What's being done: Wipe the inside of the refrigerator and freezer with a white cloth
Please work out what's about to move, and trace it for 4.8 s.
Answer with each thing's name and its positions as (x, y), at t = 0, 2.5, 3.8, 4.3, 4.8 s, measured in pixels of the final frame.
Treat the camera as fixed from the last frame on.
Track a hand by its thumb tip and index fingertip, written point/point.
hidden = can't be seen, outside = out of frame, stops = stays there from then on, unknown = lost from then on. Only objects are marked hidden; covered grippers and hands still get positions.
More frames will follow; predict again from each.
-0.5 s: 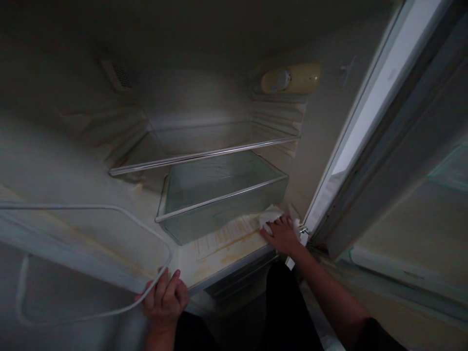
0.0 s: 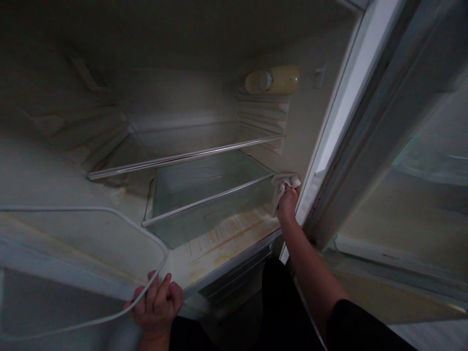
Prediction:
white cloth: (284, 187) (182, 226) (205, 223) (222, 240) (253, 306)
clear greenish crisper drawer: (208, 207) (208, 207) (208, 207) (220, 218) (235, 242)
left hand: (172, 280)/(171, 278) (177, 281)/(178, 276) (178, 281)/(181, 275) (182, 287)/(181, 280) (182, 302)/(174, 293)
right hand: (287, 183)/(277, 182) (164, 248)/(160, 237) (218, 209)/(211, 208) (236, 218)/(226, 219) (263, 276)/(260, 276)

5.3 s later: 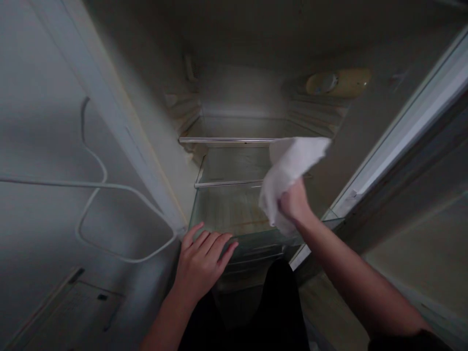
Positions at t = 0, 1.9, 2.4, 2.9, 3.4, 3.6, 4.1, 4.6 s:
white cloth: hidden hidden (277, 173) (214, 181) (262, 167) (266, 169) (214, 225) (222, 215)

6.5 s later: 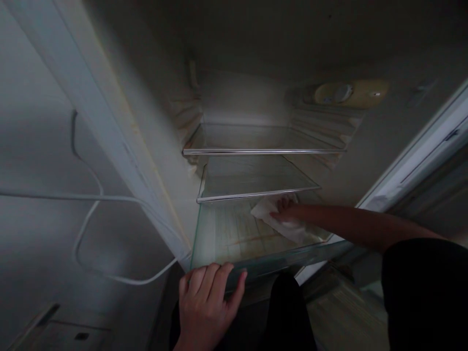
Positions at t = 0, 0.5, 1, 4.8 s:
white cloth: (278, 217) (218, 231) (288, 222) hidden
right hand: (270, 215)/(279, 201) (212, 259)/(208, 234) (295, 245)/(285, 210) unknown

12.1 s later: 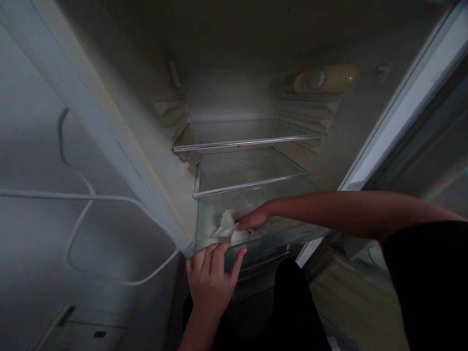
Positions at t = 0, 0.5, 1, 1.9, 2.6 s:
white cloth: (234, 229) (224, 216) (274, 204) (235, 221) (251, 215)
right hand: (237, 231)/(239, 238) (234, 217)/(231, 208) (270, 212)/(272, 194) (228, 230)/(223, 221) (247, 238)/(237, 203)

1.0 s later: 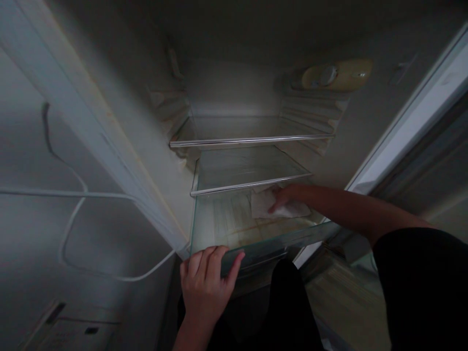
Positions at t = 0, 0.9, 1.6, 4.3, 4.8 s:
white cloth: (274, 204) (234, 220) (251, 214) (239, 220) (352, 216)
clear greenish crisper drawer: (253, 218) (256, 221) (256, 218) (254, 221) (246, 206)
left hand: (239, 252)/(228, 250) (239, 252)/(228, 251) (239, 251)/(228, 250) (250, 261)/(243, 246) (269, 240)/(267, 219)
right hand: (270, 213)/(273, 193) (227, 229)/(222, 219) (246, 238)/(236, 202) (231, 215)/(234, 225) (404, 219)/(368, 196)

